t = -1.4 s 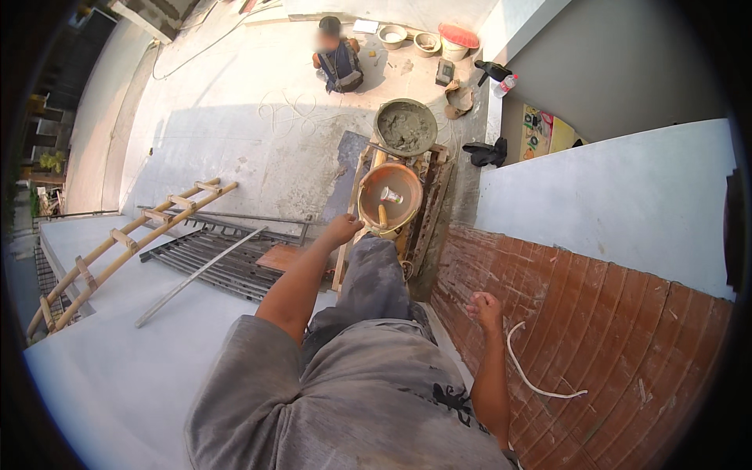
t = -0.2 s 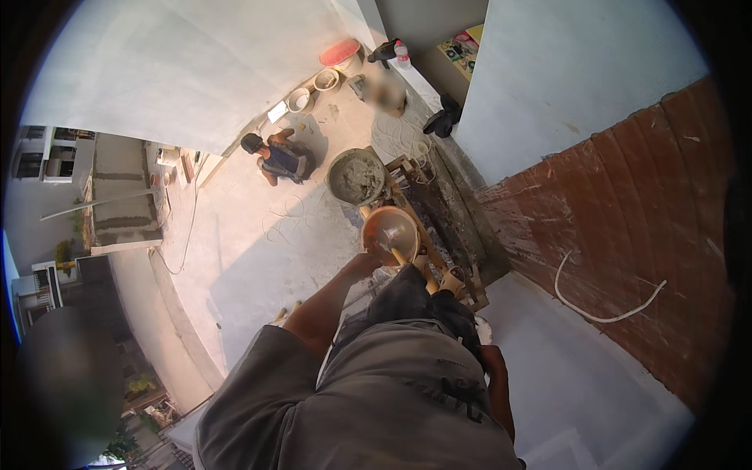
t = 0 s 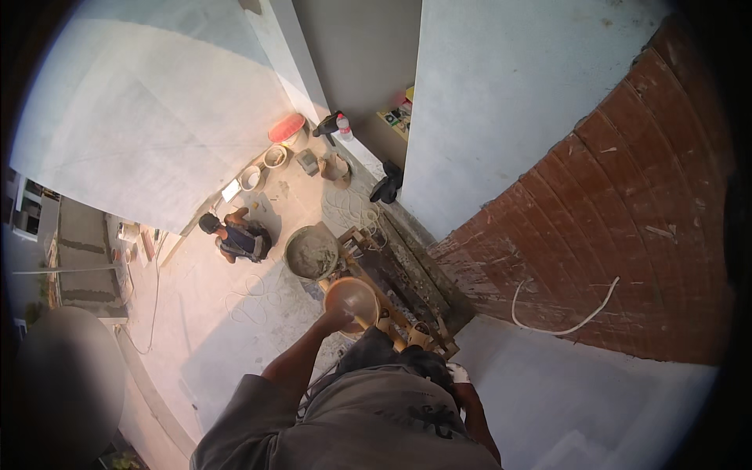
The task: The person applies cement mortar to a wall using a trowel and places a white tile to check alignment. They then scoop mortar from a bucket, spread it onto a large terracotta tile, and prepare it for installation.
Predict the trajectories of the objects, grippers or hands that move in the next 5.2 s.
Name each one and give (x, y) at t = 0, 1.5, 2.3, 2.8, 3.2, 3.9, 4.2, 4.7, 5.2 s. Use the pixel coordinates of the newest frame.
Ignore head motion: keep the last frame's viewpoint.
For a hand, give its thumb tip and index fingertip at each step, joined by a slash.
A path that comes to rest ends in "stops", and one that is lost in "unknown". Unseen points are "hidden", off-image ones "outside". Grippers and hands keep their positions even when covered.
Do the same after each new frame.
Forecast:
right hand: (445, 377)/(446, 380) (417, 367)/(414, 369) (414, 394)/(414, 398) (424, 404)/(429, 398) (412, 411)/(428, 402) (407, 409)/(423, 401) (406, 407)/(422, 401) (412, 397)/(432, 389) (428, 391)/(446, 378)

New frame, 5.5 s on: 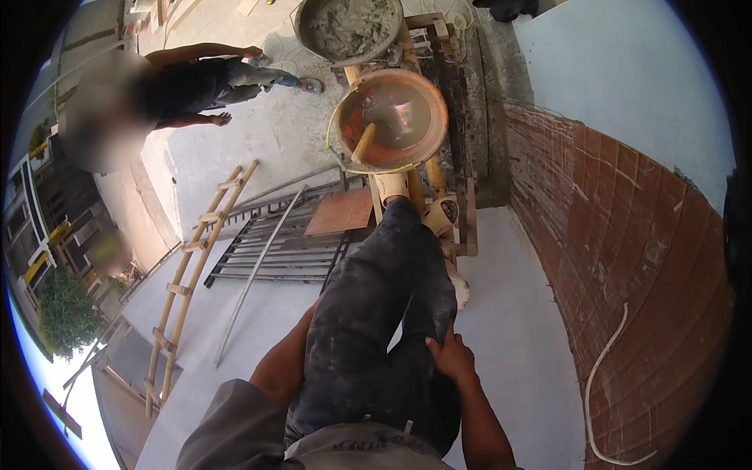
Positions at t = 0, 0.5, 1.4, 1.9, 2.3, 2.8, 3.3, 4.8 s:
large terracotta tile: (341, 213) (341, 213) (341, 213) (341, 213) (341, 213) (341, 213) (341, 213) (387, 177)
left hand: (351, 289)/(346, 291) (364, 293)/(360, 294) (352, 261)/(354, 265) (373, 276)/(378, 279) (383, 277)/(389, 280) (376, 278)/(383, 280) (371, 294)/(377, 294) (282, 272)/(300, 274)
right hand: (428, 340)/(454, 323) (447, 329)/(474, 308) (442, 270)/(455, 303) (454, 261)/(476, 285) (458, 265)/(481, 286) (453, 269)/(478, 286) (403, 255)/(417, 266) (318, 155)/(333, 158)

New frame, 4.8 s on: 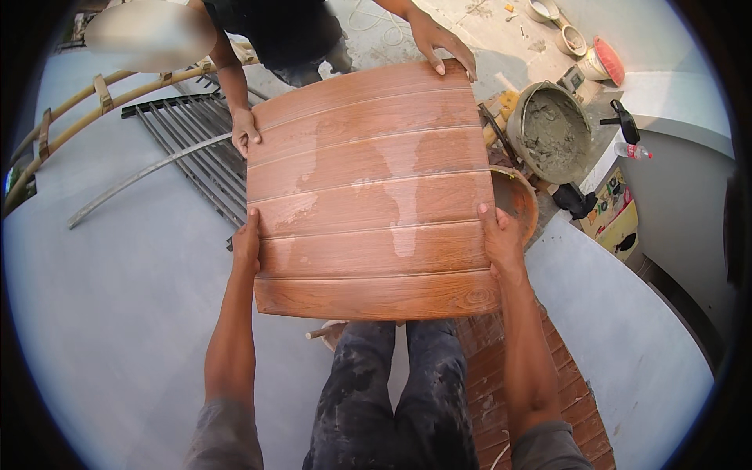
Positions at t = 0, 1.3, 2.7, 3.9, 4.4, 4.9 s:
large terracotta tile: (371, 197) (352, 309) (463, 181) (319, 324) (330, 334) (340, 338)
trowel with wooden handle: (471, 204) (471, 204) (471, 204) (471, 204) (471, 204) (504, 231)
left hand: (253, 210)/(260, 224) (369, 274)/(345, 280) (508, 87)/(458, 120) (299, 208)/(273, 239) (302, 228)/(280, 252) (321, 222)/(296, 247)
right hand: (482, 204)/(471, 209) (480, 426)/(464, 422) (608, 296)/(586, 297) (483, 293)/(474, 321) (496, 245)/(503, 253) (510, 253)/(503, 251)

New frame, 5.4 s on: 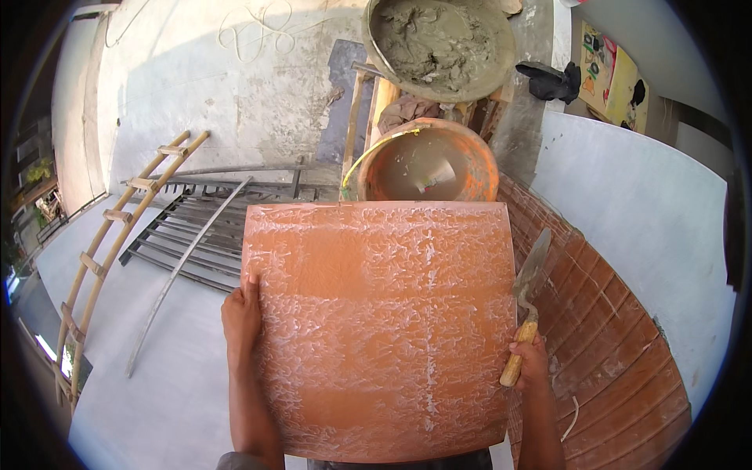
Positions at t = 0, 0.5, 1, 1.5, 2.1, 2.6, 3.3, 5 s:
large terracotta tile: (382, 329) (417, 190) (421, 177) (420, 171) (410, 170) stops
trowel with wooden handle: (528, 308) (552, 212) (548, 203) (536, 90) (457, 43) (458, 41) (479, 47) (472, 50)
left hand: (252, 275)/(251, 305) (299, 141)/(298, 172) (311, 122)/(305, 153) (317, 177)/(306, 189) (320, 210)/(310, 215) (325, 208)/(312, 213) (321, 209)/(311, 213) (309, 218)/(317, 218)
right hand: (513, 348)/(518, 336) (532, 234)/(535, 229) (532, 220)/(532, 216) (553, 118)/(558, 99) (454, 34)/(465, 51) (464, 47)/(473, 38) (500, 65)/(505, 55) (470, 44)/(491, 54)

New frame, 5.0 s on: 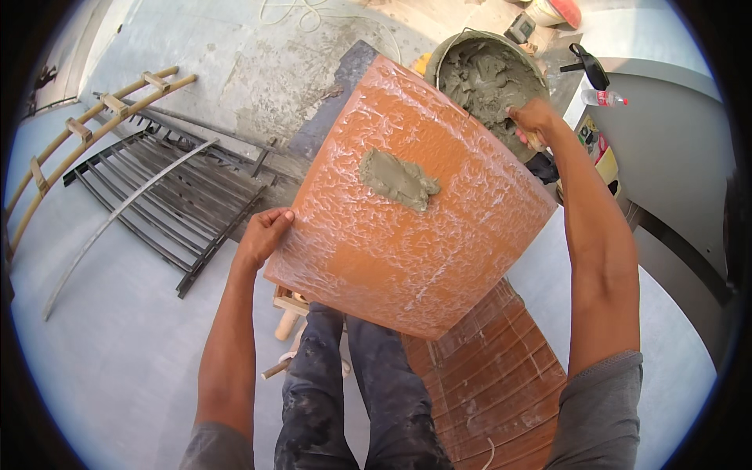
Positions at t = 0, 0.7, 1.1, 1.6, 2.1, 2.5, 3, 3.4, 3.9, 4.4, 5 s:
large terracotta tile: (405, 200) (404, 199) (405, 197) (411, 203) (405, 200) (404, 202) (405, 208) (400, 212) (403, 210) (397, 217) (393, 218)
trowel with wooden handle: (510, 120) (498, 106) (502, 105) (538, 130) (458, 249) (433, 264) (475, 268) (415, 284) (444, 213) (431, 248) (420, 250)
left hand: (291, 214)/(296, 216) (288, 212)/(291, 212) (284, 211)/(287, 215) (280, 211)/(287, 217) (270, 218)/(286, 225) (269, 229)/(283, 236) (270, 243)/(284, 253) (264, 245)/(284, 258) (266, 242)/(282, 255) (263, 241)/(285, 254) (272, 244)/(284, 254)
right hand: (510, 113)/(522, 130) (494, 105)/(501, 119) (504, 109)/(504, 122) (545, 146)/(533, 146) (458, 283)/(471, 262) (426, 297)/(435, 279) (455, 294)/(464, 275) (426, 288)/(415, 297) (443, 239)/(463, 229) (440, 250)/(436, 268) (424, 269)/(441, 261)

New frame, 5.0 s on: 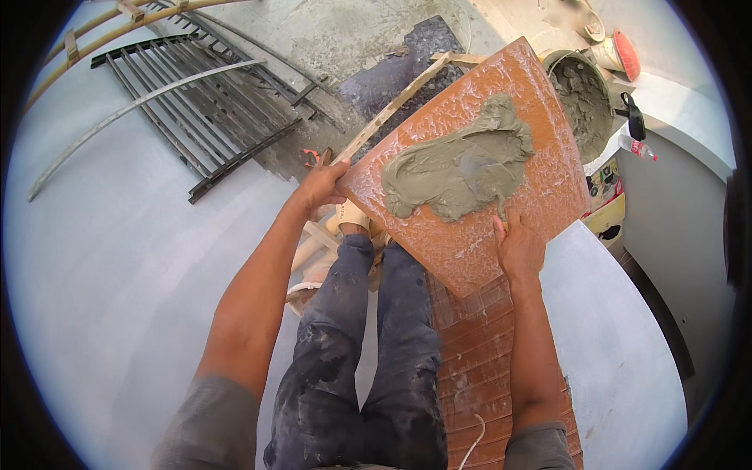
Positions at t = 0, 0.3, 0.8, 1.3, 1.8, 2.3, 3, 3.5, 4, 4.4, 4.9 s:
trowel with wooden handle: (496, 203) (550, 158) (509, 190) (453, 222) (493, 207) (546, 146) (529, 147) (529, 118) (536, 163) (521, 156) (454, 211)
right hand: (497, 220)/(510, 218) (548, 173)/(560, 172) (517, 187)/(503, 209) (457, 237)/(464, 232) (507, 231)/(510, 213) (545, 171)/(556, 162) (544, 145)/(530, 158) (537, 116)/(528, 127) (547, 160)/(527, 170) (515, 167)/(524, 166) (462, 206)/(453, 220)

